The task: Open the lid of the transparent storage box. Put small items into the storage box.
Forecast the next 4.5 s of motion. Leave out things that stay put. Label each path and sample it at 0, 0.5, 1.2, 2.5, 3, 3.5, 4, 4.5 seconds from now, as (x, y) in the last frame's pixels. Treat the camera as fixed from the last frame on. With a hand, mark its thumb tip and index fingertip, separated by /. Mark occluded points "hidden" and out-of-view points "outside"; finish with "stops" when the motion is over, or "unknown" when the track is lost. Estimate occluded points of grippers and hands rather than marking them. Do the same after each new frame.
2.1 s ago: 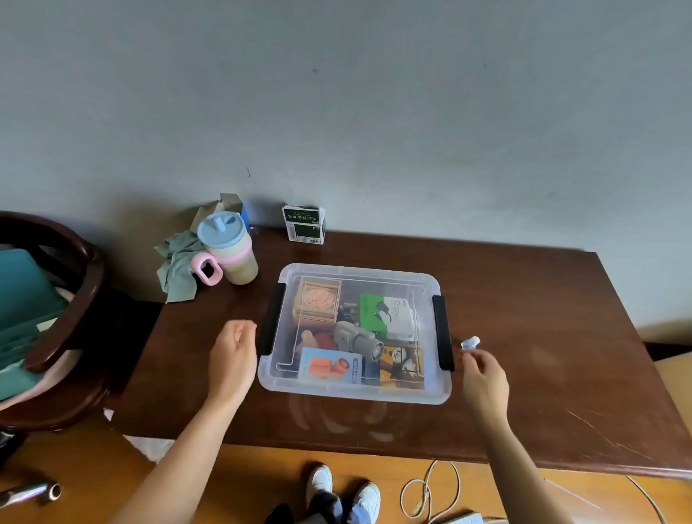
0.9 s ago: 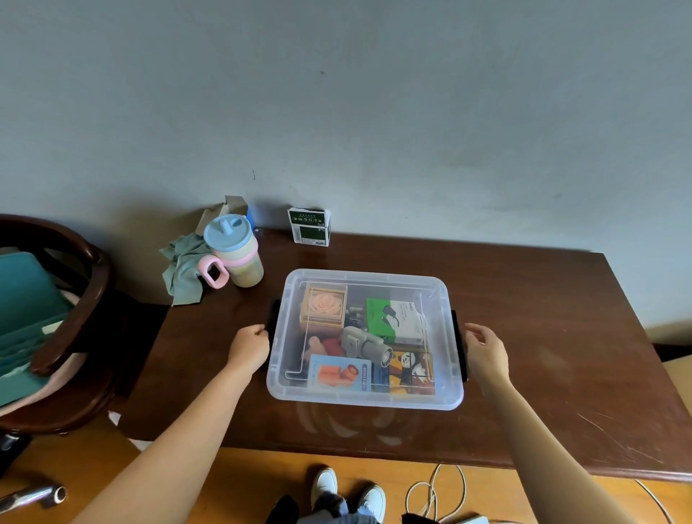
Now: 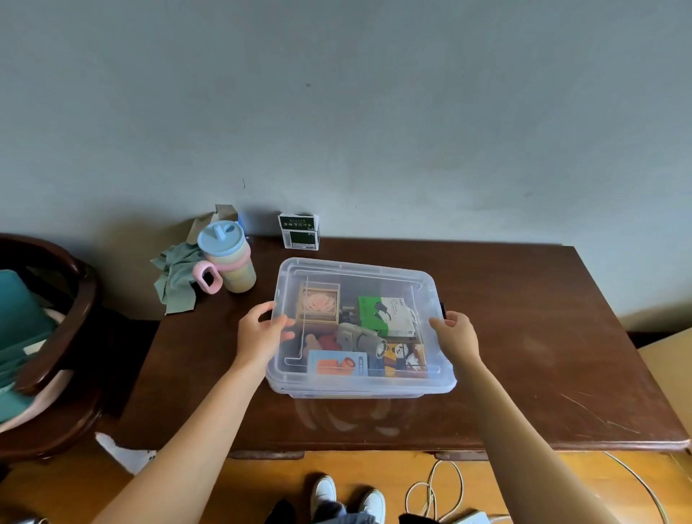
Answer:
clear plastic lid: (360, 324) (400, 268) (499, 262) (526, 349) (533, 345) stops
small bottle with white cap: (466, 336) (466, 336) (466, 336) (466, 336) (466, 336) (464, 336) (464, 293) (404, 272)
left hand: (284, 315)/(278, 302) (307, 270)/(301, 257) (467, 256)/(468, 252) (496, 370)/(493, 362) (525, 341)/(526, 350) (390, 303)/(404, 305) (365, 299)/(379, 301) (399, 284)/(400, 282)
right hand: (431, 318)/(443, 314) (478, 279)/(479, 271) (552, 292)/(546, 283) (601, 392)/(596, 387) (563, 344)/(550, 335) (459, 343)/(457, 332) (467, 290)/(468, 287) (399, 280)/(397, 275)

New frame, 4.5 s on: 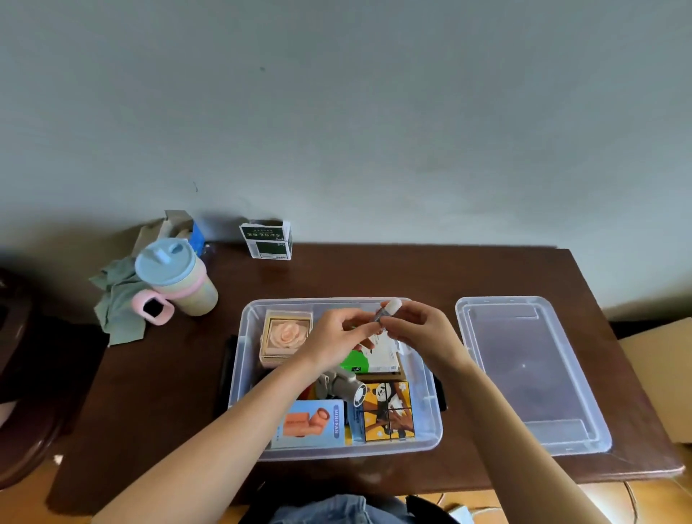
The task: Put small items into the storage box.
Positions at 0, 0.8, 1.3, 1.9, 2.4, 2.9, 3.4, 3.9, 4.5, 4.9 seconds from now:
small bottle with white cap: (387, 310) (413, 303) (411, 307) (398, 312) (384, 318) hidden hidden hidden (384, 332) (384, 332)
green and white carton: (369, 354) (372, 343) (368, 343) (339, 343) (336, 341) (333, 345) (332, 345) (334, 345) (339, 352) (338, 353)
wooden photo frame: (379, 377) (379, 377) (379, 377) (369, 378) (364, 380) (355, 383) (354, 383) (358, 383) (345, 383) (345, 383)
left hand: (380, 323)/(382, 319) (398, 373)/(397, 333) (402, 368)/(407, 344) (388, 358)/(374, 358) (376, 359)/(378, 361) (373, 362)/(378, 363) (374, 363)/(378, 360) (375, 361)/(380, 360) (364, 334)/(372, 322) (369, 335)/(376, 325)
right hand: (380, 321)/(378, 313) (415, 302)/(405, 303) (413, 303)/(405, 306) (398, 308)/(394, 309) (378, 315)/(377, 313) (386, 321)/(376, 320) (385, 326)/(375, 327) (384, 328)/(378, 331) (368, 346)/(363, 354) (375, 346)/(368, 340)

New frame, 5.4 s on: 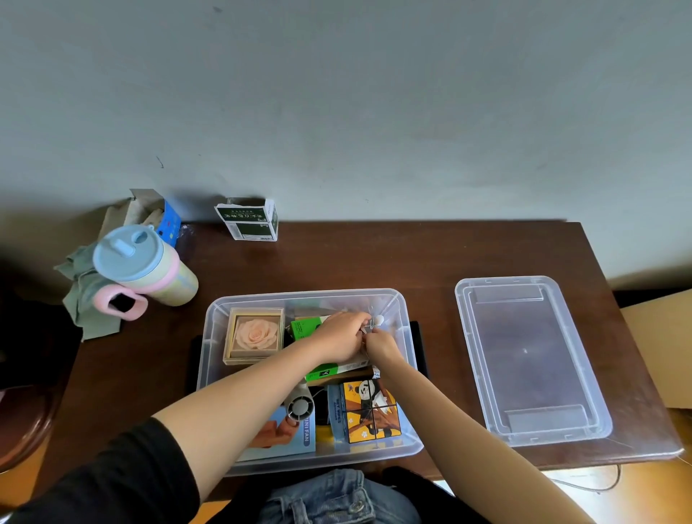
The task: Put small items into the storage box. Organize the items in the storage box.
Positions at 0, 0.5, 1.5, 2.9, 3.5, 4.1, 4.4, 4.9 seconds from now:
green and white carton: (328, 348) (331, 346) (300, 365) (331, 315) (338, 318) (346, 316) stops
wooden photo frame: (339, 376) (330, 378) (294, 413) (269, 399) stops
left hand: (357, 329)/(368, 313) (323, 341)/(331, 322) (280, 318)/(285, 325) (301, 318)/(308, 306) (313, 310)/(318, 310) (323, 309)/(329, 298) stops
right hand: (367, 342)/(361, 334) (344, 343)/(348, 345) (315, 355)/(308, 357) (358, 314)/(352, 299) (367, 319)/(352, 300) (338, 347)/(348, 336) (331, 345)/(334, 333) (312, 346)/(320, 328)

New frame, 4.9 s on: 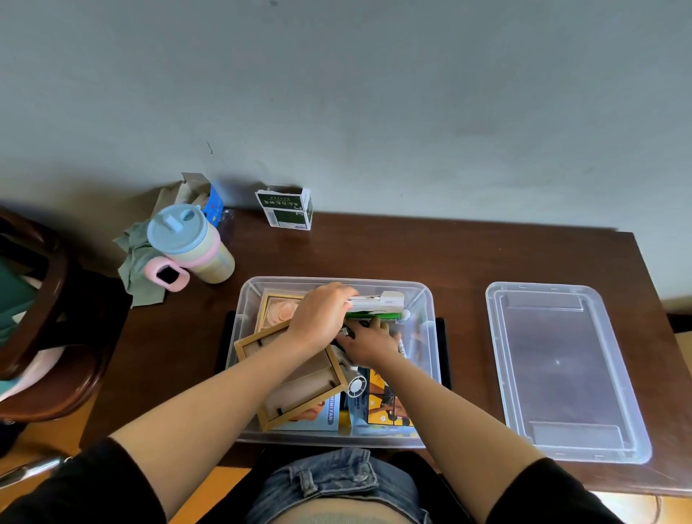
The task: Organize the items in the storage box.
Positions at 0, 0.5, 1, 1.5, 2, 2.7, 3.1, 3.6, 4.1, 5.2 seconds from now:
green and white carton: (373, 306) (375, 305) (380, 310) (386, 307) (386, 310) (386, 313) (372, 294) (380, 303) (378, 311) (354, 325)
coiled black cable: (350, 334) (353, 338) (354, 340) (360, 336) (351, 335) (352, 330) (345, 327) (347, 326) (356, 333) (357, 354)
left hand: (347, 296)/(356, 285) (340, 300)/(357, 289) (343, 301)/(361, 291) (365, 289)/(360, 291) (356, 292)/(356, 298) (357, 310)/(357, 314) (344, 291)/(339, 288) (353, 294)/(349, 292) (329, 301)/(338, 311) (342, 316)/(352, 334)
right hand: (336, 333)/(345, 318) (347, 340)/(352, 322) (349, 344)/(350, 321) (357, 347)/(356, 330) (361, 341)/(354, 323) (341, 339)/(342, 340) (344, 333)/(348, 313) (339, 335)/(339, 320) (354, 340)/(366, 353) (374, 344)/(358, 348)

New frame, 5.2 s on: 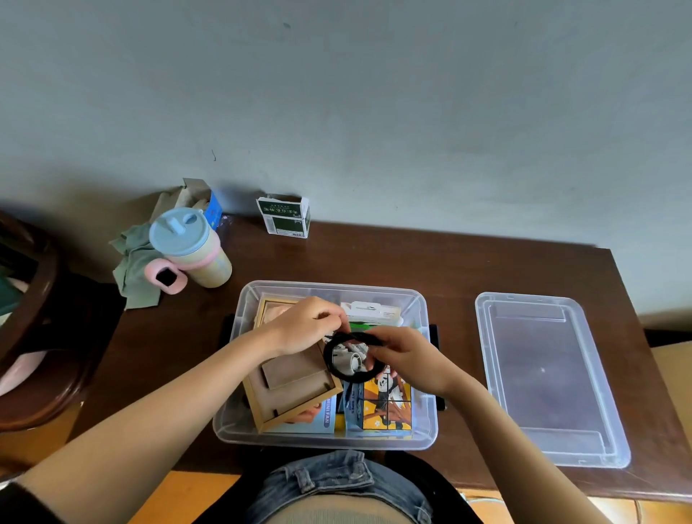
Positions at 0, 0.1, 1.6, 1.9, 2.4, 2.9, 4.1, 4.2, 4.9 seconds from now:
green and white carton: (370, 317) (370, 317) (370, 317) (370, 317) (370, 317) (362, 336) (376, 320) stops
coiled black cable: (355, 357) (355, 377) (373, 340) (297, 318) (288, 342) (277, 305) stops
yellow panda puzzle block: (386, 403) (386, 403) (379, 376) (291, 350) stops
blue wipes pack with yellow cartoon: hidden hidden (367, 407) (367, 407) (367, 407) (371, 406) (341, 396) (316, 410) (327, 415)
blue wipes pack with white cartoon: hidden hidden hidden hidden hidden hidden (306, 390) (273, 394) (292, 397)
left hand: (341, 320)/(350, 336) (345, 324)/(353, 342) (337, 294)/(349, 306) (279, 267)/(295, 272) (309, 305)/(307, 313) (347, 328)/(347, 324) (346, 303)/(360, 295) (357, 310)/(379, 295) (369, 321)/(373, 326)
right hand: (371, 347)/(356, 351) (372, 363)/(356, 367) (369, 350)/(361, 341) (291, 325)/(291, 328) (365, 366)/(382, 373) (364, 405)/(372, 376) (332, 408)/(340, 389) (306, 418)/(307, 385) (332, 405)/(334, 374)

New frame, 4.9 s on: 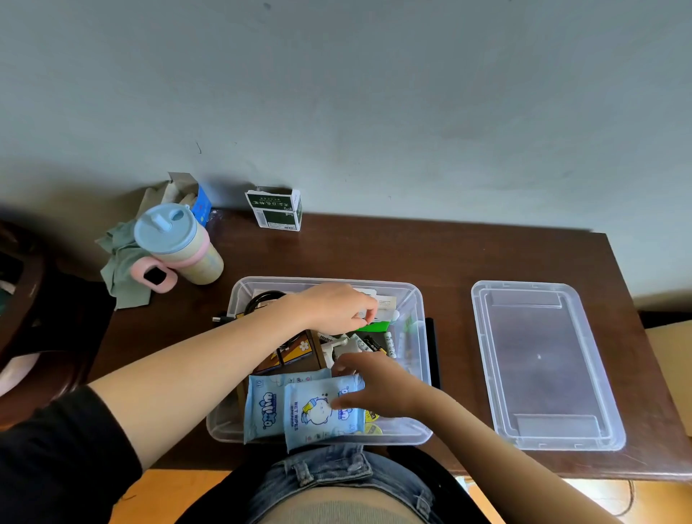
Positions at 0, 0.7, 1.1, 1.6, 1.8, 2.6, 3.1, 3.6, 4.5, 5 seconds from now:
green and white carton: (372, 313) (371, 308) (373, 307) (369, 301) (367, 300) (363, 292) stops
blue wipes pack with yellow cartoon: (323, 411) (374, 389) (362, 401) (371, 392) stops
white battery: (389, 344) (389, 344) (389, 344) hidden hidden hidden hidden (380, 319) stops
left hand: (363, 314)/(368, 319) (367, 331)/(363, 333) (366, 310)/(368, 318) (352, 298)/(351, 301) (348, 291)/(360, 289) (351, 284)/(368, 284) (353, 288)/(368, 283) (355, 289)/(376, 290) stops
right hand: (328, 401)/(329, 369) (390, 365)/(383, 350) (378, 386)/(379, 389) (385, 343)/(379, 340) (388, 344)/(378, 343) (390, 340)/(390, 316) (388, 337)/(383, 332) (385, 347)/(375, 324) (376, 347)/(368, 328) (372, 341)/(367, 334)

